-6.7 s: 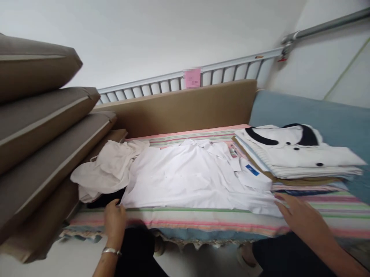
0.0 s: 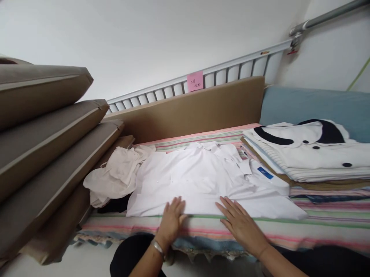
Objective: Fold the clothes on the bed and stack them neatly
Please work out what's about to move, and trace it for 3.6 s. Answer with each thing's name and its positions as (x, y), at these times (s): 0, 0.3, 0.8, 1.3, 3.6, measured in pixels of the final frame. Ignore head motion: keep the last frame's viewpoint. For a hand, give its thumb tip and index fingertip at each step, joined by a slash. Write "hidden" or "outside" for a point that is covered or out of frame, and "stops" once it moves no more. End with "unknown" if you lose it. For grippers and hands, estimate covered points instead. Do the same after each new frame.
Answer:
left hand: (182, 215)/(183, 201) (149, 197)/(151, 197) (147, 193)/(148, 192) (173, 203)/(176, 199) (206, 215)/(206, 203)
right hand: (221, 219)/(214, 203) (222, 221)/(215, 206) (215, 221)/(206, 207) (213, 223)/(205, 207) (244, 218)/(233, 213)

